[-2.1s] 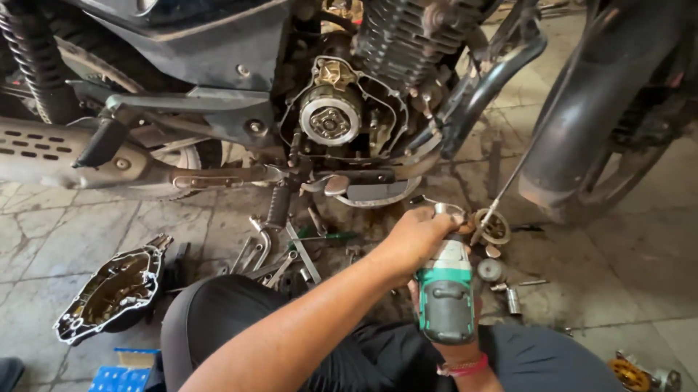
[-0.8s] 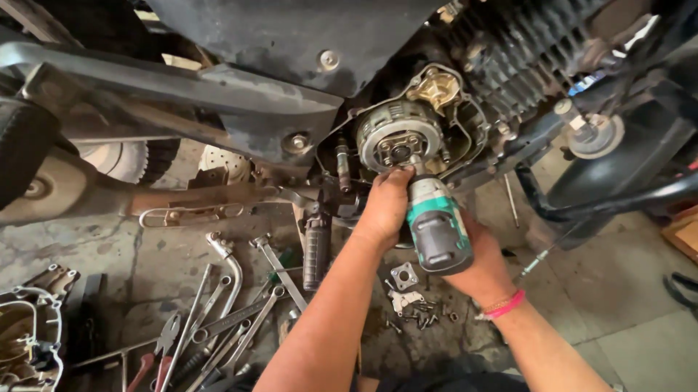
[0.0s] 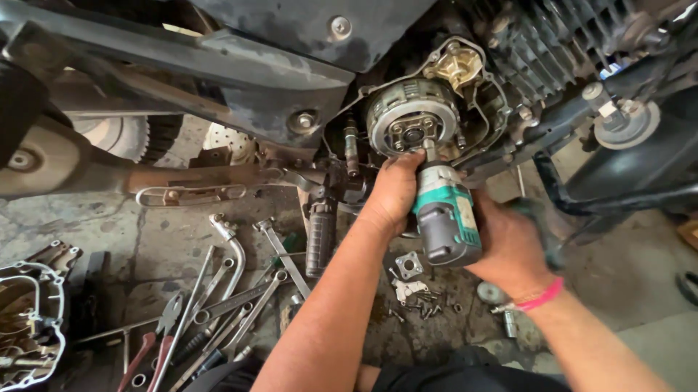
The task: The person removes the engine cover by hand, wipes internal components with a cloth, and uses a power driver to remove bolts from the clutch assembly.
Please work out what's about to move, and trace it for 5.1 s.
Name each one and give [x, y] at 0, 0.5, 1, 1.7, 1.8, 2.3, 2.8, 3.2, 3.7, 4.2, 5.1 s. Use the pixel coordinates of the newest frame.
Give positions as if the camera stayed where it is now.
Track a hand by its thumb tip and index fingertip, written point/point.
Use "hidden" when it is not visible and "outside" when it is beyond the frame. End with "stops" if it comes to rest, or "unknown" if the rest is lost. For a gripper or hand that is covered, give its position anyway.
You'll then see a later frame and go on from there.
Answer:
teal cordless impact driver: [445, 212] [451, 217] [444, 216] [451, 212] [451, 212] [450, 218] [454, 227] [459, 228] [463, 238] [434, 193] [429, 193]
left hand: [421, 151]/[437, 159] [421, 151]/[437, 160] [421, 149]/[437, 159] [420, 148]/[438, 156] [420, 149]/[439, 156] [421, 152]/[441, 160] [426, 158]/[442, 165] [432, 143]/[447, 148] [406, 143]/[428, 140] [394, 132]/[400, 137] [400, 127]/[404, 132]
right hand: [442, 244]/[462, 199] [427, 239]/[433, 217] [415, 239]/[426, 215] [424, 238]/[429, 213] [426, 236]/[429, 216] [425, 241]/[429, 226] [431, 251]/[434, 237] [441, 251]/[441, 229] [441, 262]/[449, 232] [424, 226]/[435, 184] [418, 223]/[433, 189]

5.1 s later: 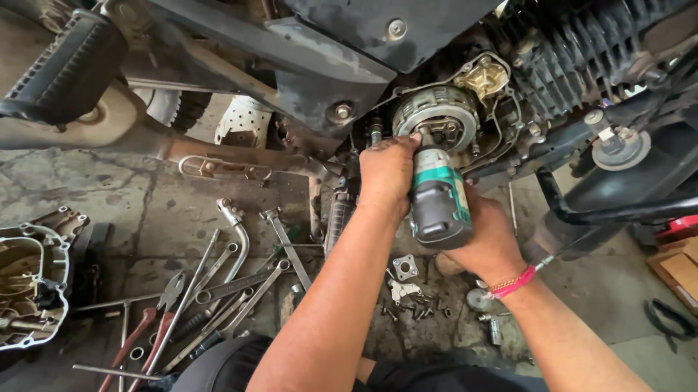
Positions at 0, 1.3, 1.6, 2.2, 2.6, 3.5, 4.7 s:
teal cordless impact driver: [438, 197] [452, 230] [466, 217] [464, 195] [461, 195] [467, 198] [468, 236]
left hand: [418, 133]/[420, 138] [418, 143]/[435, 149] [424, 148]/[434, 151] [429, 143]/[441, 147] [425, 142]/[434, 144] [437, 138]/[444, 146] [423, 152]/[432, 155]
right hand: [426, 224]/[443, 194] [441, 253]/[451, 218] [449, 245]/[458, 224] [451, 221]/[469, 190] [441, 217]/[453, 191] [436, 218]/[443, 197] [444, 256]/[448, 239]

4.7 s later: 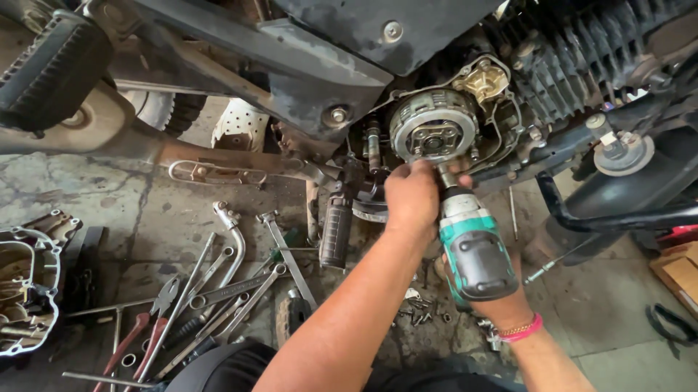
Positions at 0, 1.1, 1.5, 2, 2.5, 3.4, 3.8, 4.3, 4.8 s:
teal cordless impact driver: [472, 244] [431, 217] [431, 216] [431, 218] [431, 222] [432, 224] [429, 224] [430, 230] [460, 263]
clutch lifter plate with bearing: [434, 142] [434, 142] [434, 142] [434, 142] [436, 148] [439, 154] [436, 150] [436, 153] [449, 156]
left hand: [427, 158]/[437, 161] [408, 157]/[406, 165] [412, 153]/[415, 161] [412, 153]/[421, 162] [412, 154]/[422, 164] [416, 160]/[425, 167] [413, 157]/[425, 167] [414, 157]/[428, 164] [421, 159]/[427, 167]
right hand: [447, 264]/[452, 246] [432, 246]/[446, 203] [428, 244]/[448, 207] [428, 242]/[444, 212] [428, 243]/[444, 217] [431, 251]/[452, 206] [428, 248]/[450, 220] [429, 254]/[449, 218] [462, 277]/[466, 245]

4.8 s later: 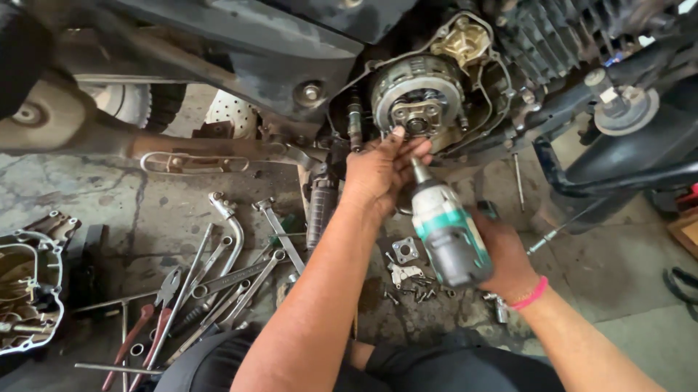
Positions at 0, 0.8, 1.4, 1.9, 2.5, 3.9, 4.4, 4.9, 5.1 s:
teal cordless impact driver: [449, 232] [690, 353] hidden hidden hidden hidden outside stops
clutch lifter plate with bearing: [417, 120] [354, 92] [397, 142] [395, 138] [401, 137] [456, 197] [443, 287] [445, 269] [453, 293]
handful of clutch bolts: hidden hidden hidden hidden hidden [423, 193] [413, 282] [379, 272] [395, 272]
left hand: [398, 128]/[407, 135] [342, 108]/[341, 112] [383, 155]/[391, 160] [380, 147]/[390, 153] [386, 146]/[393, 154] [435, 202]/[432, 203] [423, 285]/[423, 286] [391, 271]/[394, 274] [384, 250]/[404, 270]
right hand: [452, 246]/[454, 213] [667, 344]/[672, 347] [328, 323]/[325, 319] [298, 321]/[294, 309] [523, 353]/[523, 331] [460, 211]/[455, 210] [451, 283]/[446, 274] [446, 266]/[443, 264] [452, 283]/[451, 286]

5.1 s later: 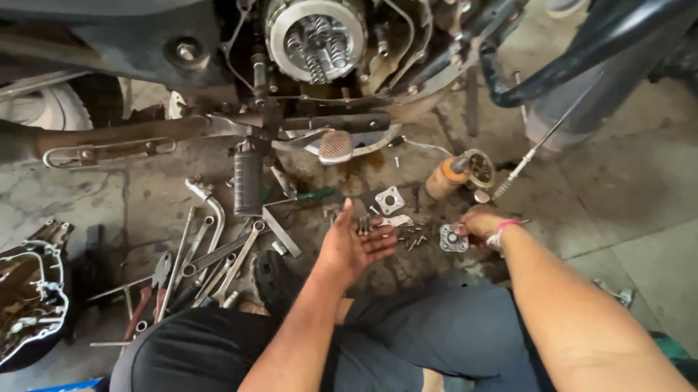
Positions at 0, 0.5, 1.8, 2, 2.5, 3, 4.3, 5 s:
clutch lifter plate with bearing: [454, 237] [446, 236] hidden hidden hidden hidden [472, 240] [472, 240]
silver square plate with center hole: [389, 200] [389, 200] [389, 200] [389, 200] [389, 200] [385, 197] [374, 222] [382, 240]
handful of clutch bolts: [364, 225] [336, 234] hidden hidden hidden hidden hidden hidden
left hand: [346, 204]/[377, 221] [329, 215]/[347, 228] [360, 220]/[362, 212] [362, 207]/[360, 209] [363, 198]/[365, 205] [368, 189]/[371, 194] [366, 229]/[368, 227] [374, 242]/[376, 245]
right hand: [453, 227]/[453, 230] [451, 223]/[449, 225] [390, 173]/[393, 172] [390, 170]/[393, 170] [416, 186]/[414, 185] [393, 199]/[397, 200] [392, 223]/[392, 234] [394, 225]/[392, 211]

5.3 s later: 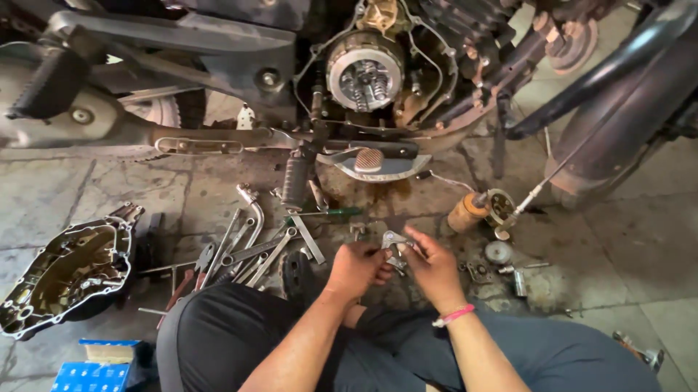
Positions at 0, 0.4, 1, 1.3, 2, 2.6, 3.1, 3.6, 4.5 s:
silver square plate with center hole: [396, 248] [398, 248] [441, 238] [434, 246] [427, 234] [347, 104] [332, 98] [343, 87] [355, 75]
left hand: [388, 251]/[391, 255] [393, 250]/[392, 252] [363, 111]/[351, 105] [351, 101]/[345, 97] [353, 104]/[345, 97] [344, 118]/[346, 118] [332, 109]/[328, 101] [340, 101]/[337, 92] [345, 95]/[342, 85]
right hand: [406, 247]/[407, 230] [417, 248]/[413, 241] [467, 241]/[458, 234] [459, 250]/[451, 245] [454, 239]/[448, 232] [389, 119]/[389, 111] [370, 119]/[376, 112] [377, 108]/[383, 101] [378, 98]/[386, 99]

